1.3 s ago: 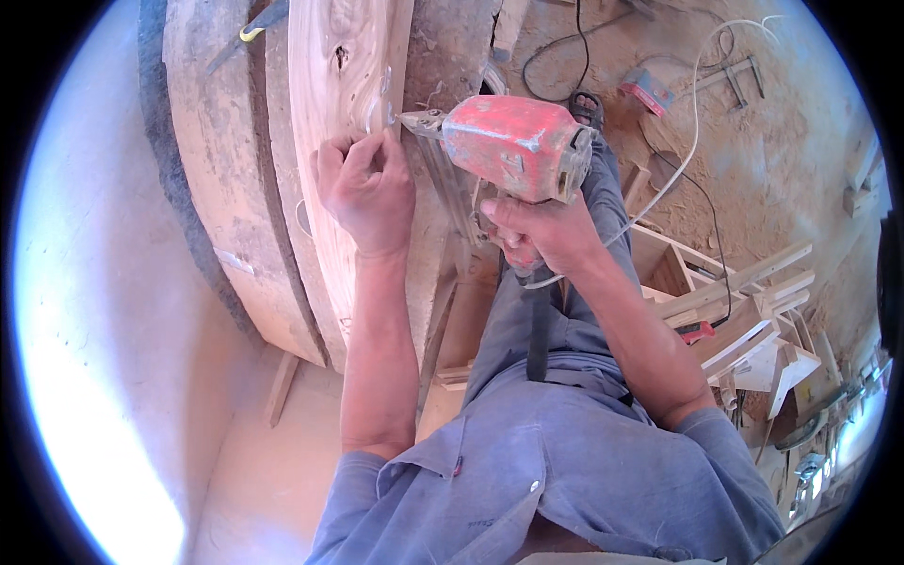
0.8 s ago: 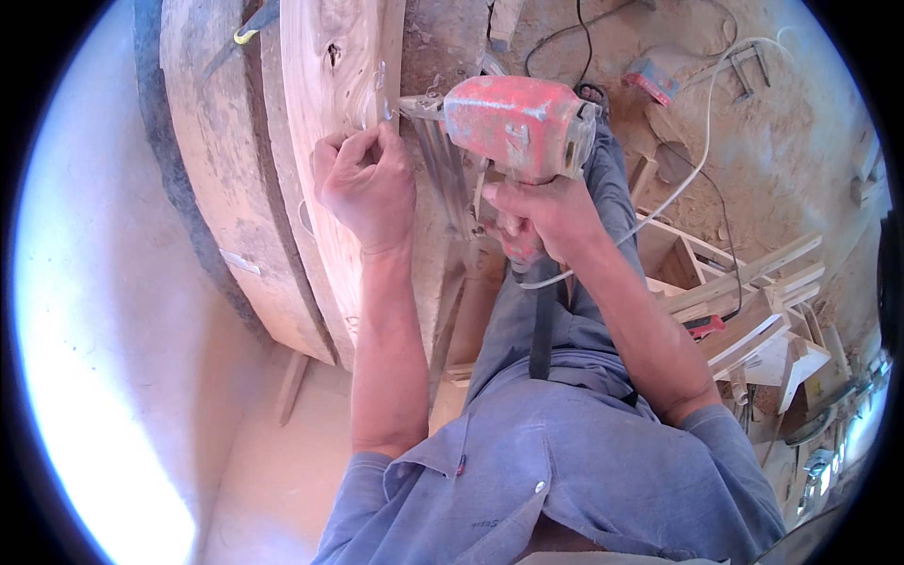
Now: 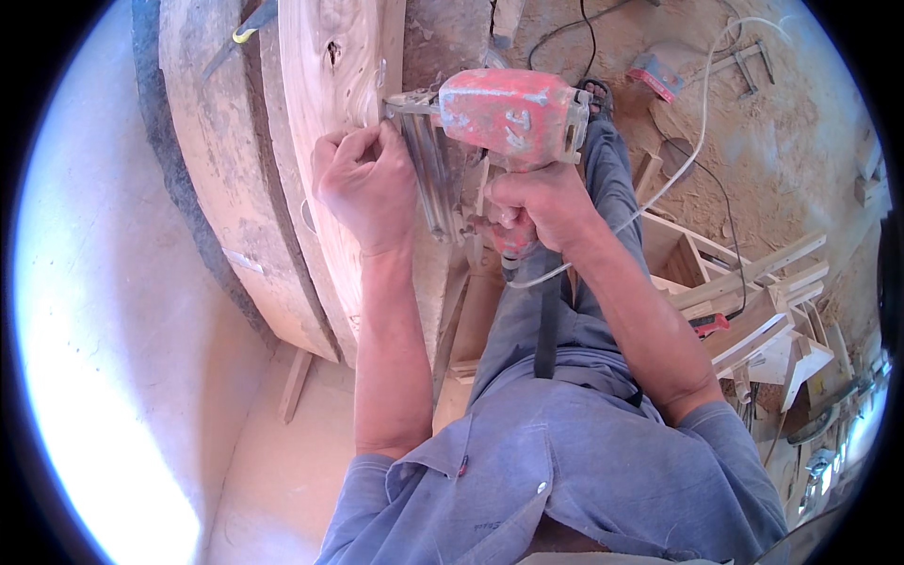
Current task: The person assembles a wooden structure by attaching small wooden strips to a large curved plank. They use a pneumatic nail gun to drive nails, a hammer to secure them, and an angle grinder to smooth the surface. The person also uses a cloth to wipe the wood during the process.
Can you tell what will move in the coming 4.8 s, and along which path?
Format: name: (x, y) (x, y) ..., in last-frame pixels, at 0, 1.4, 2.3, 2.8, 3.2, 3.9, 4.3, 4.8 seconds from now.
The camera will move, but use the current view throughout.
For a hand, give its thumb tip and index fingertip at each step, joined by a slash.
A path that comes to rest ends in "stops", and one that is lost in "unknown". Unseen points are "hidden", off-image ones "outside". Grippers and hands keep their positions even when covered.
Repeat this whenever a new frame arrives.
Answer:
red pneumatic nail gun: (501, 130) (499, 142) (546, 146) (642, 133) (616, 136) (651, 181) (595, 198) (694, 189)
left hand: (386, 129)/(383, 130) (382, 144)/(319, 133) (394, 148)/(304, 136) (397, 178)/(310, 168) (399, 178)/(323, 159) (401, 176)/(326, 157) (410, 175)/(336, 150) (391, 181)/(319, 158)
right hand: (494, 194)/(502, 182) (494, 201)/(483, 175) (534, 200)/(532, 189) (621, 180)/(619, 144) (620, 180)/(612, 141) (622, 252)/(636, 202) (591, 251)/(603, 196) (696, 223)/(689, 200)

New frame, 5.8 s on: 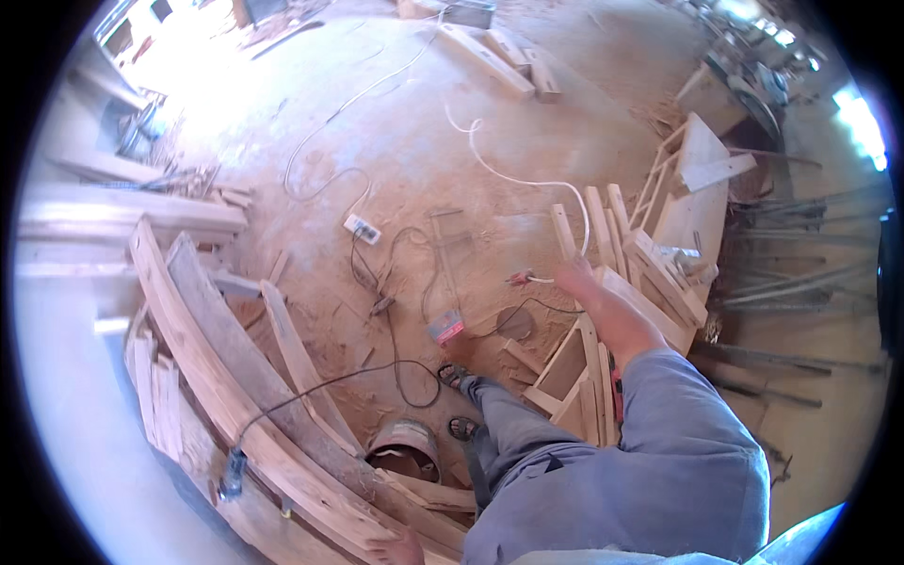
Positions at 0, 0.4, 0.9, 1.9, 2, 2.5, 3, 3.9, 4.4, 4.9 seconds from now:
red pneumatic nail gun: (520, 280) (509, 291) (526, 257) stops
left hand: (407, 526)/(360, 543) (399, 523)/(351, 535) (382, 522)/(332, 528) (398, 512)/(349, 520) (398, 511)/(349, 519) (402, 520)/(353, 529) (399, 517)/(353, 527) (271, 464)/(261, 468) (255, 489)/(252, 498) (255, 480)/(254, 494)
right hand: (567, 280)/(566, 279) (595, 328)/(596, 327) (575, 449)/(575, 446) (570, 431)/(570, 428) (570, 428)/(570, 424) (577, 415)/(573, 409) (578, 404)/(575, 400) (554, 376)/(551, 369) (426, 322)/(428, 321) (397, 307)/(384, 303)

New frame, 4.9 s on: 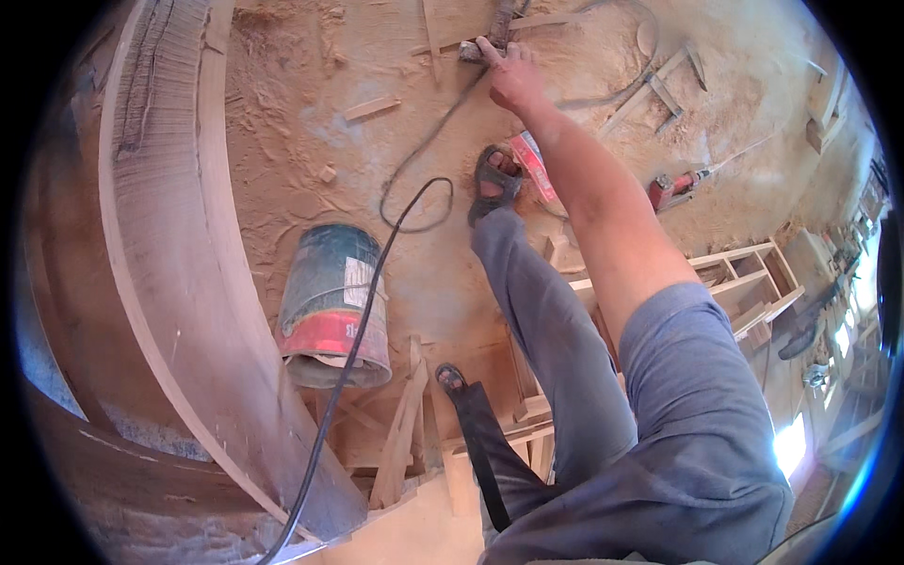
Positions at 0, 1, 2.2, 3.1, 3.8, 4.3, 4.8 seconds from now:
wooden-handled sledge hammer: (492, 45) (512, 557) (403, 560) outside (371, 552) (381, 553) (366, 541)
left hand: (180, 530)/(164, 504) outside (292, 506)/(270, 488) (293, 503)/(291, 487) (288, 504)/(288, 488) stops
right hand: (500, 72)/(483, 43) (522, 518)/(521, 478) (391, 524)/(395, 509) (387, 526)/(392, 516) (366, 517)/(369, 509) (371, 519)/(372, 502) (360, 512)/(360, 494)

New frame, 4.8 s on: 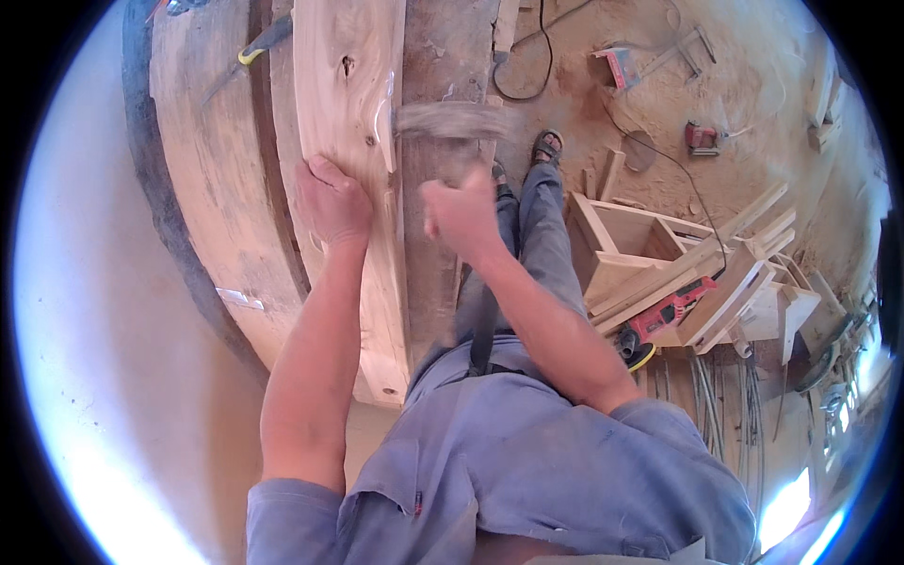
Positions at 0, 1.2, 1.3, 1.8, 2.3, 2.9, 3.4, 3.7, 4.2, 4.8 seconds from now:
wooden-handled sledge hammer: (455, 144) (487, 125) (458, 116) (487, 125) (490, 145) (447, 153) (462, 148) (447, 141) (391, 130) (476, 140)
left hand: (316, 158)/(320, 170) (410, 154)/(327, 135) (408, 155)/(329, 136) (408, 156)/(328, 139) (410, 159)/(330, 142) (408, 160)/(317, 142) (399, 162)/(311, 144) stops
right hand: (425, 193)/(434, 178) (465, 160)/(483, 122) (469, 160)/(478, 125) (469, 161)/(486, 125) (474, 180)/(487, 169) (430, 193)/(443, 178) (432, 189)/(444, 173) (429, 186)/(437, 165) (437, 167)/(442, 145) (469, 187)/(482, 156)

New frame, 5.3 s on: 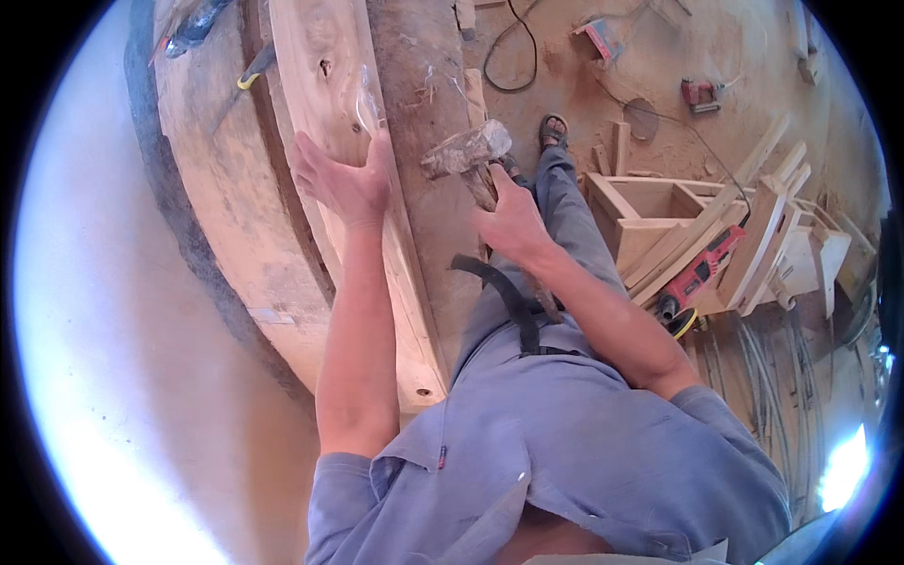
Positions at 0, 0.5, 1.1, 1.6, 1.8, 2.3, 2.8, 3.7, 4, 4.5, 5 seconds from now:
wooden-handled sledge hammer: (472, 165) (459, 163) (451, 167) stops
left hand: (385, 135)/(299, 134) (383, 127)/(286, 116) (369, 132)/(283, 124) (332, 163)/(271, 154) (321, 173)/(262, 165) (315, 156)/(251, 160) (344, 149)/(273, 147) (360, 138)/(283, 144) (343, 140)/(276, 143) (324, 137)/(267, 139) (305, 162)/(261, 164)
right hand: (481, 204)/(481, 173) (446, 204)/(450, 188) (478, 201)/(486, 203) (618, 172)/(616, 173) (642, 189)/(637, 190) (695, 258)/(696, 250) (690, 270)/(691, 260) (644, 205)/(639, 199) (632, 234)/(630, 226) (623, 268)/(617, 259) (653, 248)/(649, 241)

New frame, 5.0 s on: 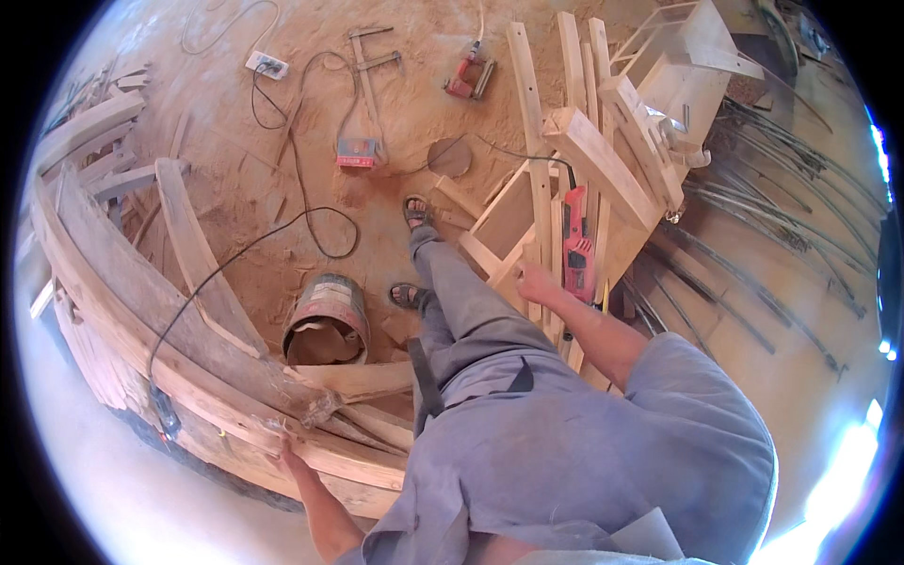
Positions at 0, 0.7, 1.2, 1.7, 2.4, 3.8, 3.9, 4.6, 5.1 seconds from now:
red pneumatic nail gun: (469, 75) (469, 75) (459, 77) (473, 88) (481, 117) (328, 458) (318, 467) (341, 466) (324, 489)
left hand: (284, 434)/(269, 444) (226, 457)/(235, 460) (222, 469)/(226, 480) (226, 482)/(228, 489) (252, 511)/(249, 510) (370, 508)/(369, 514) (370, 506)/(371, 510) (365, 483)/(359, 497) (290, 424)/(270, 438)
right hand: (523, 279)/(517, 274) (490, 137)/(490, 136) (459, 82)/(459, 75) (470, 83)/(472, 82) (483, 119)/(484, 117) (348, 453)/(347, 446) (336, 465)/(336, 459) (376, 424)/(380, 418) (375, 413)/(377, 388)

